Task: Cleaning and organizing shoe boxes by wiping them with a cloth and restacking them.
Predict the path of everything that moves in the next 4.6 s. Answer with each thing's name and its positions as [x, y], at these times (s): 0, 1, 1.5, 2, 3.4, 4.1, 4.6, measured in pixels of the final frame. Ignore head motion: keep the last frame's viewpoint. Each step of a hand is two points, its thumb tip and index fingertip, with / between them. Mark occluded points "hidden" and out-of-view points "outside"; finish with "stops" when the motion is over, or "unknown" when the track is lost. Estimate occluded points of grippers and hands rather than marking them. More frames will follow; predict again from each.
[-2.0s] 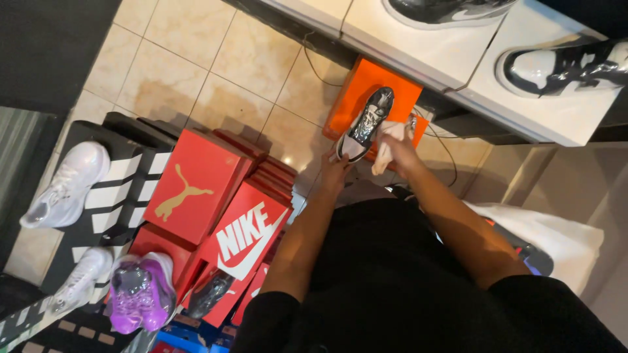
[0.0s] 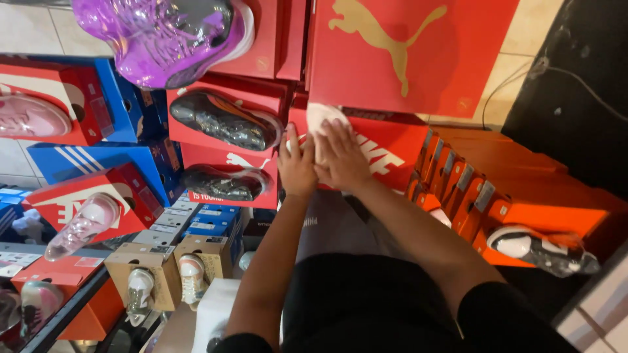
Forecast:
peach cleaning cloth: [324, 123] [391, 145] [373, 161] [359, 155] [327, 232] [284, 132] [291, 134]
left hand: [315, 149]/[312, 132] [321, 147]/[314, 129] [309, 147]/[300, 131] [296, 144]/[284, 130] [301, 173]/[285, 150] [294, 158]/[290, 147] [294, 157]/[303, 160]
right hand: [312, 165]/[316, 132] [367, 119]/[375, 113] [357, 192]/[352, 175] [349, 190]/[342, 170] [326, 207]/[320, 211] [380, 167]/[430, 124] [388, 161]/[435, 121]

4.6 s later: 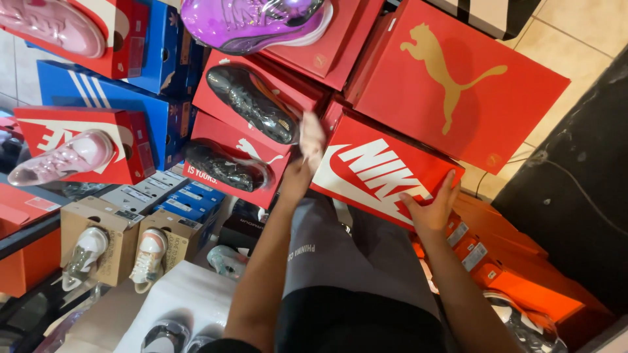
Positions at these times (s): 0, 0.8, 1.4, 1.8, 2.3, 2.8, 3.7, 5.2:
peach cleaning cloth: [312, 140] [343, 150] [432, 169] [452, 178] [384, 125] [348, 100] [295, 211] [380, 242]
red Nike shoe box: [385, 172] [399, 179] [394, 163] [396, 160] [394, 161] [394, 160] [357, 184] [446, 233]
left hand: [307, 163]/[314, 169] [379, 166]/[368, 148] [439, 182]/[432, 174] [458, 186]/[459, 171] [418, 134]/[405, 140] [381, 122]/[373, 114] [305, 195]/[295, 162] [415, 229]/[408, 207]
right hand: [399, 194]/[453, 170] [525, 244]/[493, 185] [526, 204]/[504, 170] [533, 185]/[494, 181] [515, 181]/[479, 163] [511, 186]/[482, 165] [383, 205]/[397, 201] [539, 337]/outside

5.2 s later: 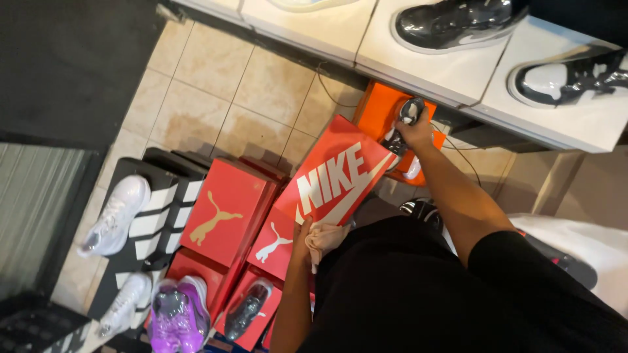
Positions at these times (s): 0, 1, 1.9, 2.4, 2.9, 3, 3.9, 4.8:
peach cleaning cloth: [325, 240] [385, 210] [365, 197] [342, 203] [301, 244] [293, 251] [279, 227] [321, 228]
red Nike shoe box: [336, 178] [394, 148] [391, 146] [390, 142] [397, 134] stops
red Puma box with white logo: [274, 243] [274, 243] [274, 243] [274, 243] [274, 243] [274, 243] [281, 241] [306, 245]
left hand: [307, 221]/[304, 217] [376, 188]/[380, 197] [343, 175]/[357, 177] [343, 176]/[351, 180] [309, 234]/[312, 240] [301, 239]/[304, 244] [271, 261]/[270, 258] [280, 279]/[272, 289]
right hand: [393, 122]/[423, 105] [393, 119]/[428, 99] [386, 133]/[425, 123] [405, 160]/[434, 149] [365, 188]/[388, 160] [356, 193]/[376, 165] [286, 227]/[278, 219] [313, 229]/[321, 208]

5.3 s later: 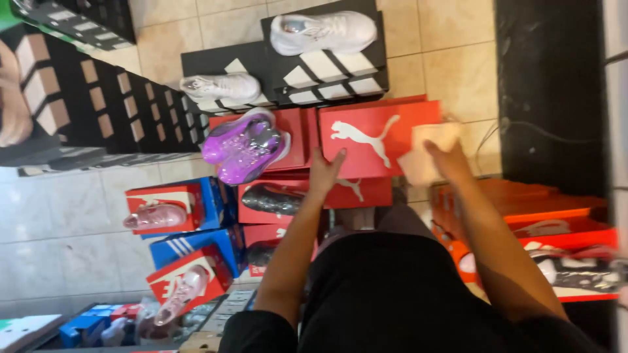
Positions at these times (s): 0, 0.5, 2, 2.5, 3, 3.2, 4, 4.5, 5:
peach cleaning cloth: [428, 153] [356, 121] [401, 109] [419, 129] [418, 166] [360, 169] [309, 171] [330, 142] [320, 155]
left hand: [348, 154]/[328, 149] [328, 132]/[318, 120] [332, 130]/[321, 118] [334, 130]/[323, 119] [334, 132]/[323, 119] [332, 131]/[319, 118] [308, 164]/[297, 153] [319, 123]/[319, 116] [300, 137]/[301, 126]
right hand: [418, 144]/[445, 132] [350, 154]/[339, 135] [395, 108]/[392, 101] [415, 121]/[427, 102] [413, 157]/[413, 156] [359, 166]/[352, 164] [407, 157]/[428, 139] [393, 159]/[426, 121] [482, 99]/[460, 107]

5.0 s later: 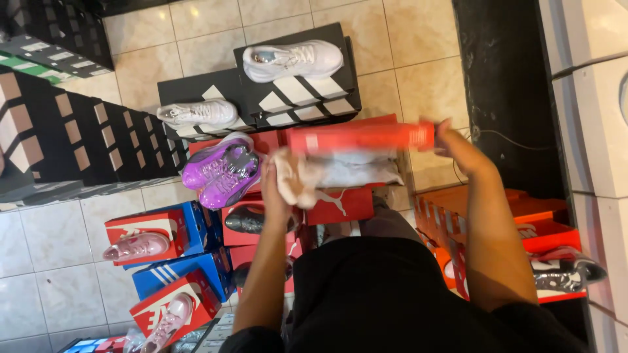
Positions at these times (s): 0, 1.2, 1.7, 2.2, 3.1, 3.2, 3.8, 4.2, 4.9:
peach cleaning cloth: [295, 178] [359, 92] [375, 98] [266, 164] [332, 211] [367, 217] [429, 206] [402, 196] [403, 194]
red Puma box with white logo: [348, 160] [344, 134] [347, 132] [347, 150] [413, 175] [451, 178] [466, 166] [438, 168] [427, 171]
left hand: [275, 163]/[275, 152] [371, 103]/[380, 83] [390, 113]/[397, 94] [240, 149]/[251, 157] [345, 180]/[341, 169] [379, 189]/[372, 168] [436, 179]/[422, 169] [407, 178]/[390, 169] [409, 177]/[398, 171]
right hand: [439, 121]/[424, 127] [388, 119]/[394, 102] [394, 128]/[406, 88] [410, 151]/[410, 124] [468, 160]/[477, 153] [511, 165]/[508, 155] [475, 169]/[507, 171] [429, 183]/[424, 186] [416, 189]/[415, 193]

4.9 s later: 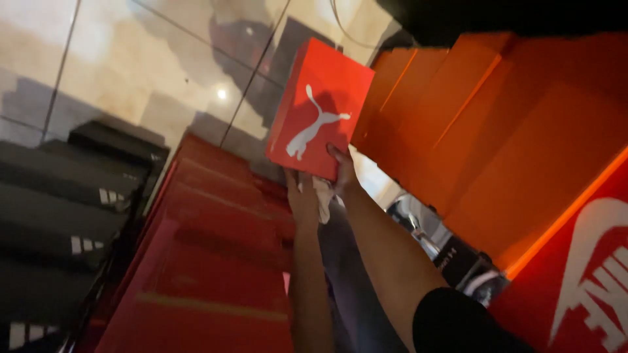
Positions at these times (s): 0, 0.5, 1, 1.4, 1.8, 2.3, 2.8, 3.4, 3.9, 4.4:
peach cleaning cloth: [323, 199] [324, 186] [322, 183] [323, 188] [326, 190] [325, 191] [326, 190] [329, 182] [331, 187] [328, 188]
red Puma box with white logo: [320, 110] [336, 86] [332, 84] [333, 80] [330, 79] [336, 80] [335, 80] [337, 77] [337, 79] [338, 82]
left hand: [308, 168]/[285, 164] [315, 161]/[304, 154] [314, 161]/[305, 155] [316, 166]/[308, 160] [317, 169]/[311, 163] [318, 168]/[314, 161] [319, 167]/[315, 160] [321, 157]/[312, 148] [326, 155]/[319, 144] [314, 171]/[303, 163]
right hand: [331, 146]/[333, 141] [342, 112]/[336, 120] [338, 107]/[339, 120] [333, 111]/[347, 116] [303, 135]/[312, 105] [308, 135]/[325, 103] [306, 138]/[321, 105] [304, 133]/[322, 105] [305, 133]/[325, 102] [304, 130]/[323, 108]

